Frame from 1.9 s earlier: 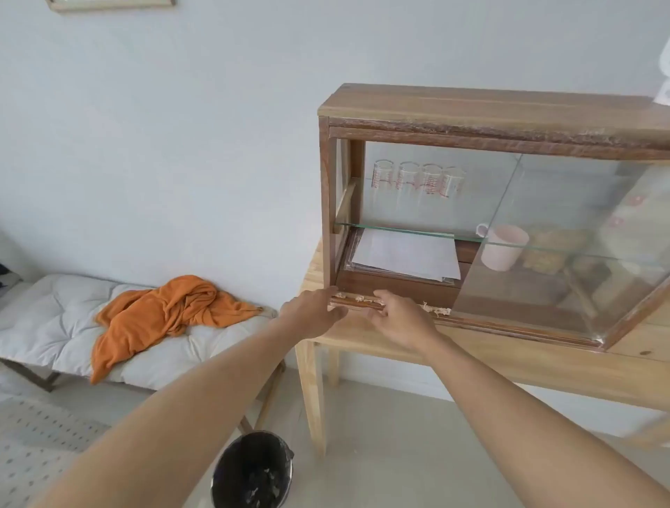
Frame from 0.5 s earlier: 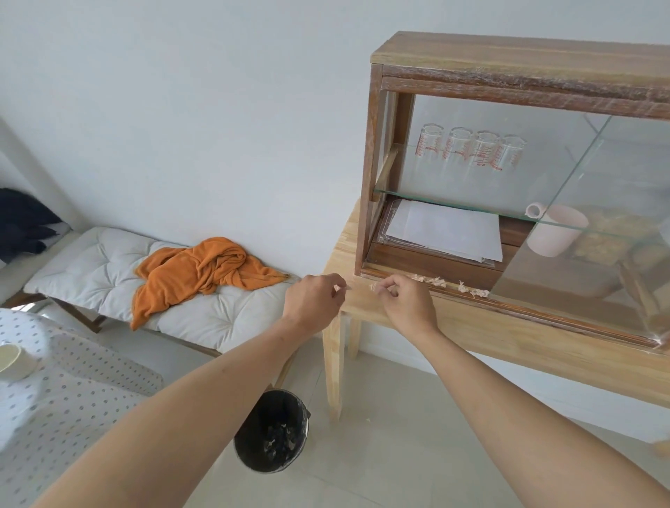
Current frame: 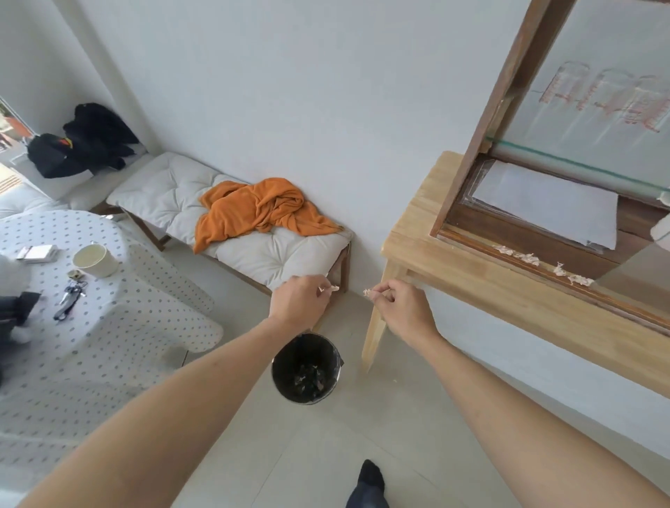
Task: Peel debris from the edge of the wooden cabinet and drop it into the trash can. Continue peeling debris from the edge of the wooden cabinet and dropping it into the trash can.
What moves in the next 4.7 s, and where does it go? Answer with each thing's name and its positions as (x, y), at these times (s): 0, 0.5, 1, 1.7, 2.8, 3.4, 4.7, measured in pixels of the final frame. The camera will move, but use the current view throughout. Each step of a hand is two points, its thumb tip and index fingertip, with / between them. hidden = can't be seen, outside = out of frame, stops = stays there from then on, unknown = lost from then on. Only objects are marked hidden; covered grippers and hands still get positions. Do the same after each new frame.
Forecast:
pale debris scrap: (331, 288) (282, 318) hidden hidden hidden hidden hidden
pale debris scrap: (370, 292) (315, 314) hidden hidden hidden hidden hidden
pale debris scrap: (505, 250) (505, 250) (505, 250) (505, 250) (499, 253) (457, 260) (288, 361)
pale debris scrap: (529, 259) (529, 259) (529, 259) (529, 259) (533, 264) (494, 273) (308, 357)
left hand: (328, 287)/(330, 288) (279, 315)/(280, 313) (280, 315)/(279, 307) (405, 265)/(401, 250) (495, 248)/(501, 249) (448, 258)/(454, 263) (285, 364)/(284, 358)
right hand: (372, 292)/(373, 298) (312, 311)/(314, 313) (320, 307)/(321, 307) (473, 291)/(467, 296) (531, 262)/(526, 260) (492, 272)/(492, 280) (309, 356)/(312, 355)

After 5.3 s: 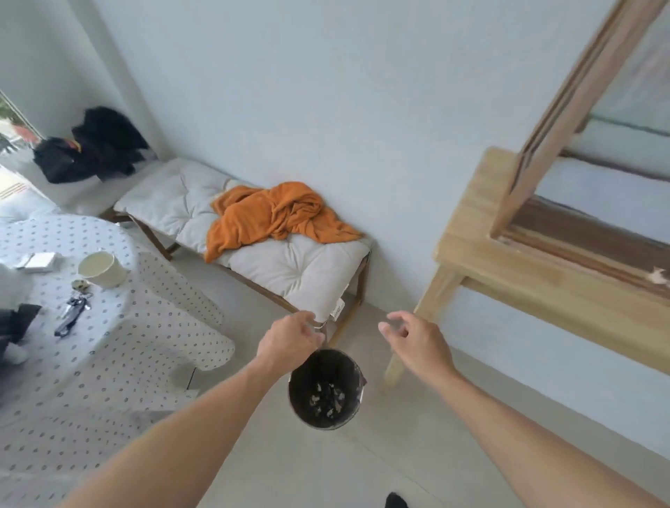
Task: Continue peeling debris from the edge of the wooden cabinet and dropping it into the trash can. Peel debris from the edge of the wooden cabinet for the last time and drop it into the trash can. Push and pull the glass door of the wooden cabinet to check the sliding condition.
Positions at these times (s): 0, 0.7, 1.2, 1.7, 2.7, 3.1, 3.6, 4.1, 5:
pale debris scrap: (657, 275) (657, 275) (659, 276) (644, 276) (340, 340) (309, 382) hidden hidden hidden
pale debris scrap: hidden hidden outside outside (400, 335) (356, 364) hidden hidden hidden
left hand: (321, 334)/(316, 318) (605, 268)/(581, 241) outside (634, 266)/(649, 275) (335, 339)/(340, 341) (302, 380)/(309, 380) (309, 377)/(308, 366) (342, 318)/(336, 297) (607, 192)/(576, 116)
right hand: (382, 322)/(386, 318) outside outside outside (404, 338)/(405, 343) (361, 365)/(363, 370) (349, 368)/(351, 360) (424, 314)/(424, 312) outside

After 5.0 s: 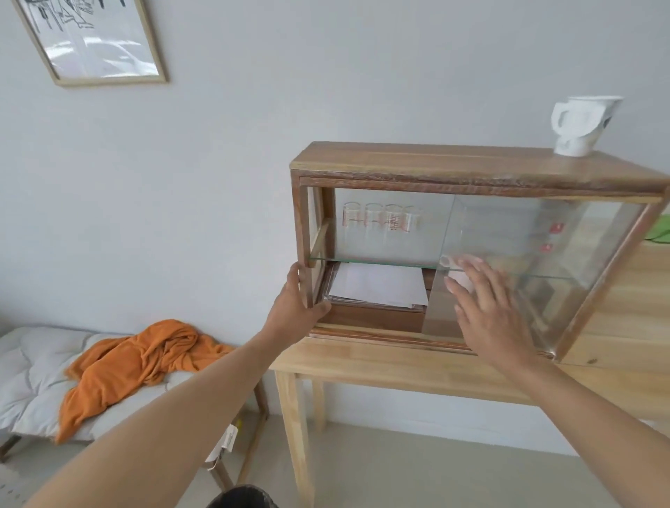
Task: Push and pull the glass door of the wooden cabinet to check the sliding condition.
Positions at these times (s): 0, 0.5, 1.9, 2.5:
sliding glass cabinet door: (518, 272) (489, 267) (405, 257) (391, 260)
left hand: (329, 302)/(302, 264) (334, 303)/(301, 261) (321, 311)/(300, 264) (313, 315)/(299, 266)
right hand: (467, 303)/(456, 278) (452, 301)/(440, 253) (384, 303)/(361, 258) (373, 305)/(351, 262)

